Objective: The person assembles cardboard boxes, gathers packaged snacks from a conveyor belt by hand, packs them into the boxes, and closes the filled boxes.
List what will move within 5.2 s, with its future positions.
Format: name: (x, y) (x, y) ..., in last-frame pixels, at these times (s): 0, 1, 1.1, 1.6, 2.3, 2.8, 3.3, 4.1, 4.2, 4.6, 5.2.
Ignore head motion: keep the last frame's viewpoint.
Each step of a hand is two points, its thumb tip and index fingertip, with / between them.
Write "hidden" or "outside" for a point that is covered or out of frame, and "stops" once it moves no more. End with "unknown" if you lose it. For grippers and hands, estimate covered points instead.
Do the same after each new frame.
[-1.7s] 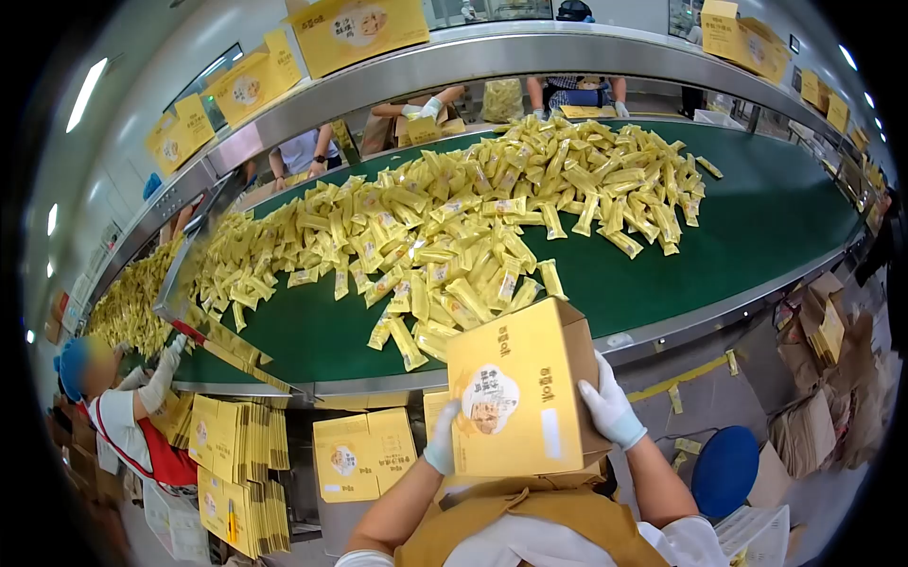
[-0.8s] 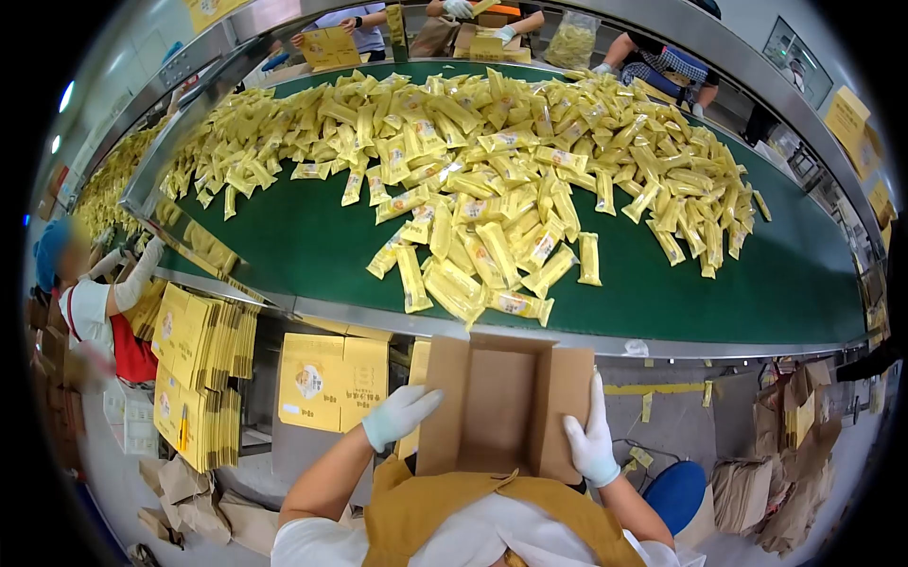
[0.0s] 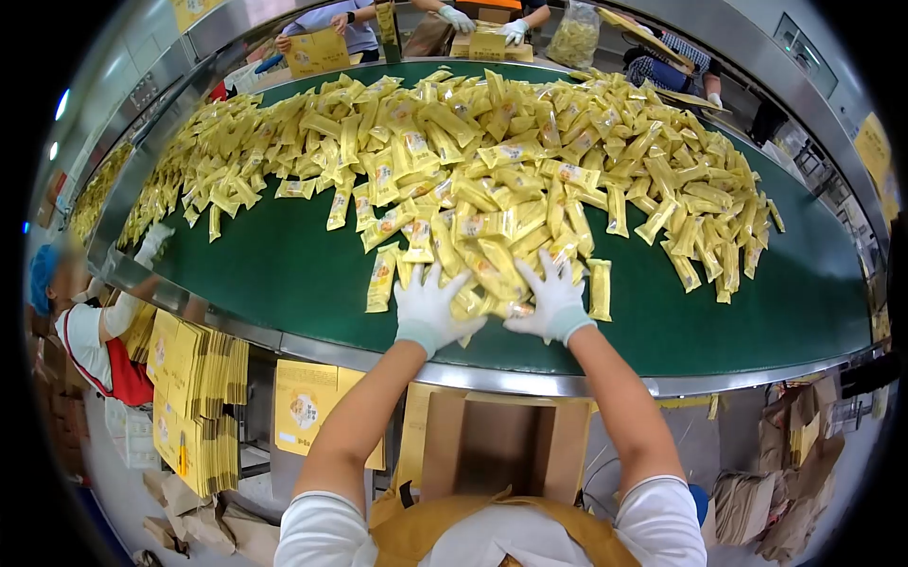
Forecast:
bunch of yellow snack packets: hidden (418, 319) (416, 320) (451, 301) (482, 281) (459, 327) (459, 346) (438, 333) (438, 332) (442, 335) (418, 330)
bunch of yellow snack packets: hidden (552, 377) (553, 384) (528, 322) (585, 308) (600, 341) (637, 294) (603, 343) (612, 336) (621, 336) (633, 362)
left hand: (480, 323)/(465, 271) (430, 340)/(404, 306) (425, 339)/(400, 306) (469, 326)/(437, 305) (501, 308)/(473, 272) (456, 347)/(457, 305) (464, 378)/(453, 311) (448, 366)/(429, 316) (448, 364)/(430, 310) (450, 366)/(428, 294) (434, 357)/(399, 293)
right hand: (512, 328)/(520, 264) (568, 388)/(566, 358) (576, 397)/(567, 369) (526, 346)/(543, 318) (587, 336)/(602, 322) (599, 366)/(625, 333) (620, 313)/(646, 300) (602, 380)/(624, 332) (611, 371)/(633, 325) (612, 368)/(639, 328) (608, 405)/(680, 336)

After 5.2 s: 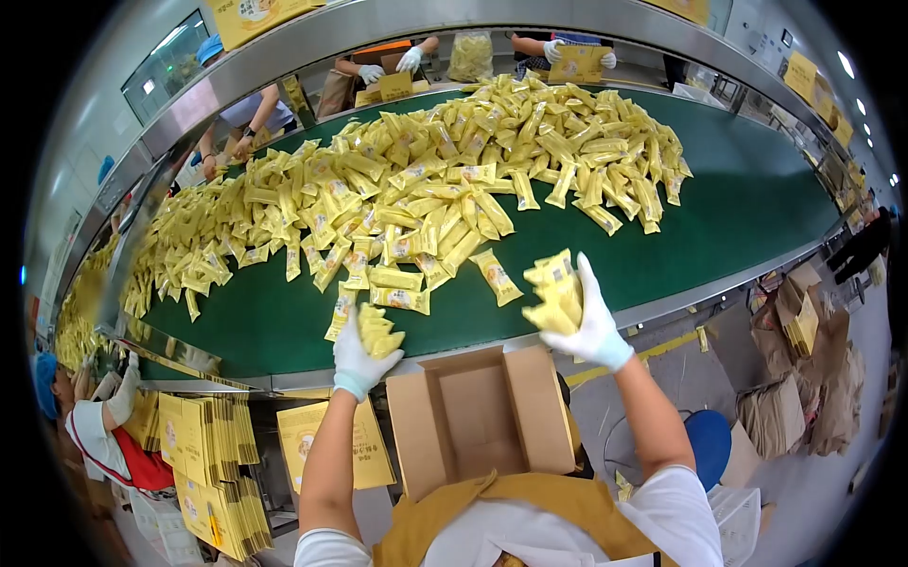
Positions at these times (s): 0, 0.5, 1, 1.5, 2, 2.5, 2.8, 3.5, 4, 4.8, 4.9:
bunch of yellow snack packets: (376, 332) (363, 360) (490, 409) (470, 392) stops
bunch of yellow snack packets: (555, 295) (464, 439) (477, 467) (474, 460) (483, 442) stops
bunch of yellow snack packets: hidden hidden hidden hidden hidden hidden hidden (399, 320) (408, 319) (407, 301) (410, 304)
bunch of yellow snack packets: hidden hidden hidden hidden hidden hidden hidden (565, 297) (528, 309) (505, 277) (508, 270)
left hand: (395, 350)/(352, 305) (295, 352)/(359, 312) (486, 419)/(492, 372) (485, 424)/(496, 367) (419, 298)/(413, 274) (430, 285)/(411, 252) (429, 320)/(418, 280) (388, 332)/(395, 314) (405, 338)/(406, 311) (399, 321)/(392, 300) (402, 324)/(394, 300)
right hand: (544, 337)/(583, 257) (495, 452)/(453, 405) (491, 473)/(463, 439) (484, 464)/(478, 450) (484, 272)/(482, 257) (439, 266)/(447, 222) (464, 293)/(464, 247) (576, 314)/(571, 289) (543, 314)/(533, 301) (505, 281)/(512, 261) (524, 270)/(522, 264)

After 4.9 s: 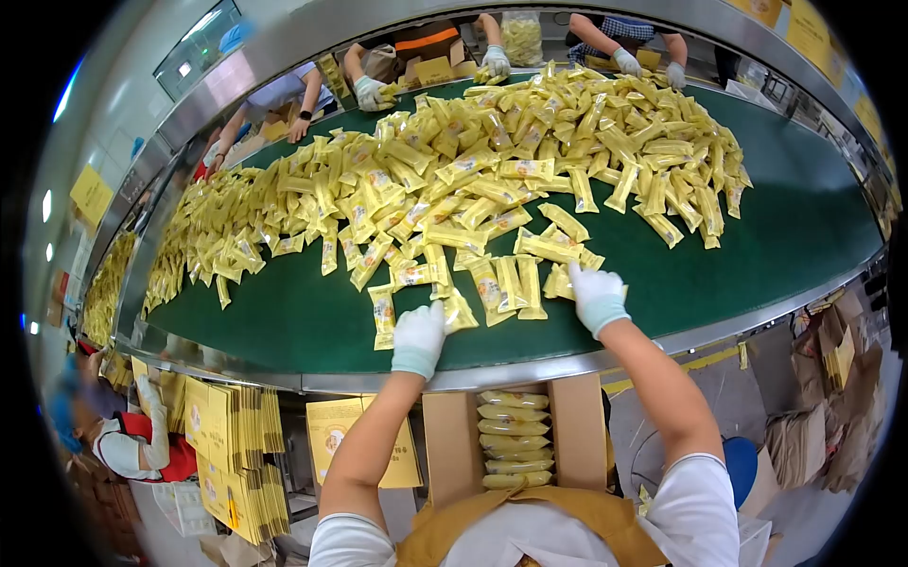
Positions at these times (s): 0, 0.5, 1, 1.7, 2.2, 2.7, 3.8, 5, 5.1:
bunch of yellow snack packets: (454, 312) (462, 329) (397, 313) (426, 315) (429, 316) (416, 322) (513, 433) (510, 414) (510, 414)
bunch of yellow snack packets: (563, 282) (580, 304) (516, 278) (518, 335) (490, 330) (568, 317) (502, 484) (516, 464) (516, 464)
left hand: (445, 333)/(436, 307) (468, 355)/(438, 305) (415, 310)/(401, 300) (444, 338)/(406, 309) (453, 336)/(408, 310) (432, 347)/(385, 299) (523, 477)/(508, 383) (470, 345)/(470, 312) (500, 348)/(484, 296)
right hand: (580, 284)/(578, 277) (579, 333)/(603, 282) (495, 282)/(527, 268) (532, 371)/(521, 317) (497, 365)/(500, 313) (569, 354)/(565, 293) (498, 476)/(476, 448) (560, 288)/(558, 272) (549, 264)/(559, 227)

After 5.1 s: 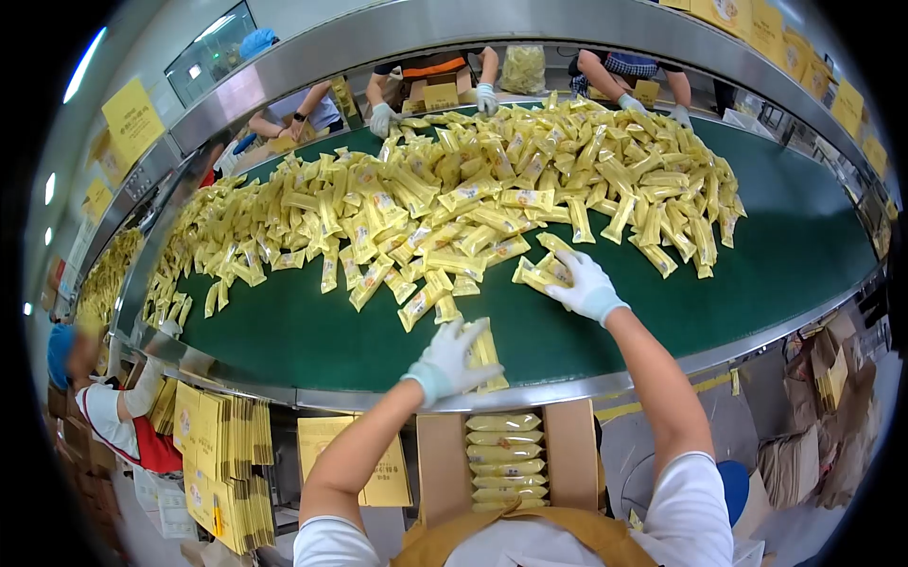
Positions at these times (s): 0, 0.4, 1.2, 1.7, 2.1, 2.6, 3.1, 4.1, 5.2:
yellow cardboard box: (506, 458) (506, 458) (506, 458) (506, 458) (506, 458) (506, 458) (506, 458) (506, 458) (538, 381)
bunch of yellow snack packets: (482, 354) (483, 353) (466, 326) (510, 334) (457, 325) (461, 336) (425, 318) (504, 437) (558, 364)
bunch of yellow snack packets: (548, 272) (535, 293) (562, 325) (545, 289) (531, 305) (534, 324) (552, 353) (524, 496) (504, 394)
left hand: (496, 372)/(482, 321) (485, 387)/(502, 342) (476, 347)/(452, 333) (500, 366)/(490, 333) (444, 334)/(450, 313) (467, 360)/(442, 314) (434, 337)/(415, 317) (526, 509)/(517, 444) (503, 442)/(479, 409)
right hand: (546, 292)/(557, 256) (535, 321)/(538, 284) (577, 348)/(580, 327) (547, 301)/(564, 291) (553, 310)/(553, 305) (539, 357)/(550, 302) (555, 409)/(572, 328) (536, 501)/(565, 492) (610, 374)/(619, 384)

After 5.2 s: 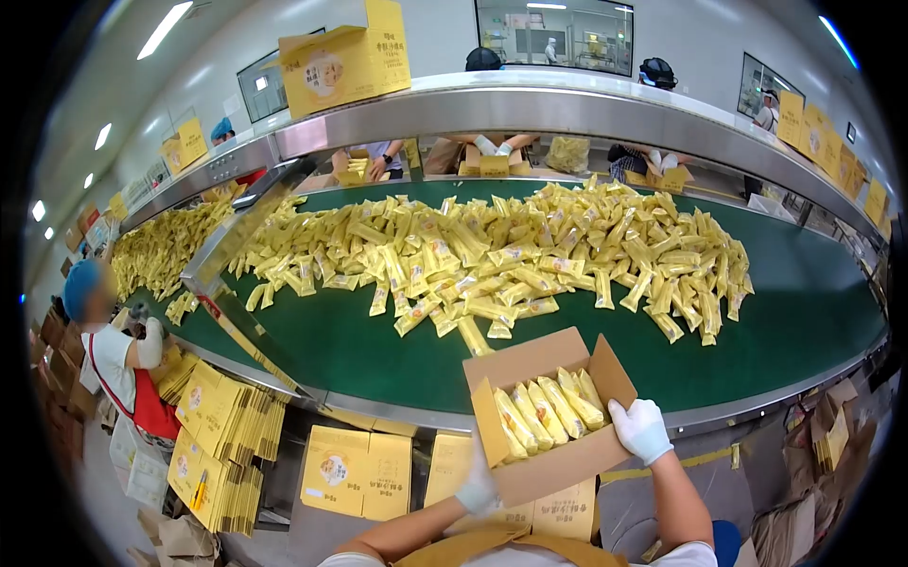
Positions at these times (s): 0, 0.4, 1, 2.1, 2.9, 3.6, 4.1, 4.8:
yellow cardboard box: (550, 418) (561, 94) (551, 80) hidden hidden hidden hidden hidden
yellow cardboard box: (518, 503) (518, 503) (518, 503) (518, 503) (511, 488) (502, 495) (707, 436) (687, 302)
bunch of yellow snack packets: (570, 401) (584, 62) hidden hidden hidden hidden hidden hidden
bunch of yellow snack packets: (521, 422) (499, 64) hidden hidden hidden hidden hidden hidden
left hand: (512, 466)/(493, 440) (487, 143)/(470, 110) (475, 84)/(439, 62) outside outside (426, 489)/(446, 475) (534, 464)/(540, 444) (606, 430)/(629, 405)
right hand: (614, 404)/(621, 417) (661, 151)/(651, 124) (607, 101)/(616, 74) (584, 479)/(584, 465) (574, 485)/(598, 469) (561, 506)/(557, 490) (741, 468)/(737, 461) (694, 303)/(694, 301)

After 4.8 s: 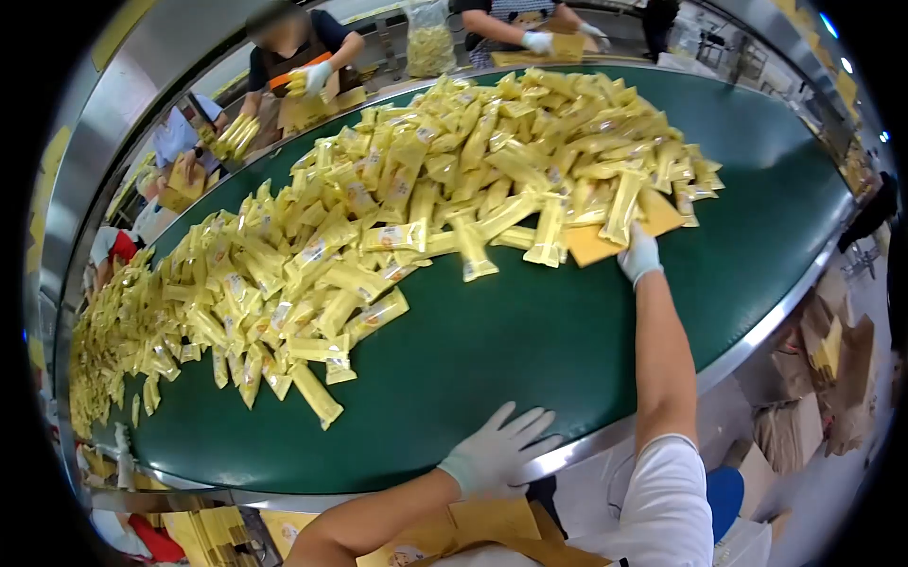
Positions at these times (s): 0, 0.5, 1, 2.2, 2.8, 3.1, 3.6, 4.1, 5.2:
yellow cardboard box: (621, 220) (628, 233) (520, 293) (497, 419) (576, 509) outside outside outside outside
left hand: (527, 484)/(556, 437) (539, 473)/(549, 417) (540, 456)/(539, 431) (378, 495)/(363, 478) (422, 484)/(414, 451) outside outside outside outside
right hand: (633, 219)/(631, 213) (625, 242)/(631, 217) (502, 409)/(507, 382) (497, 518)/(510, 487) outside/(699, 563) outside/(584, 557) outside/(607, 538) outside (536, 558)/(512, 519)

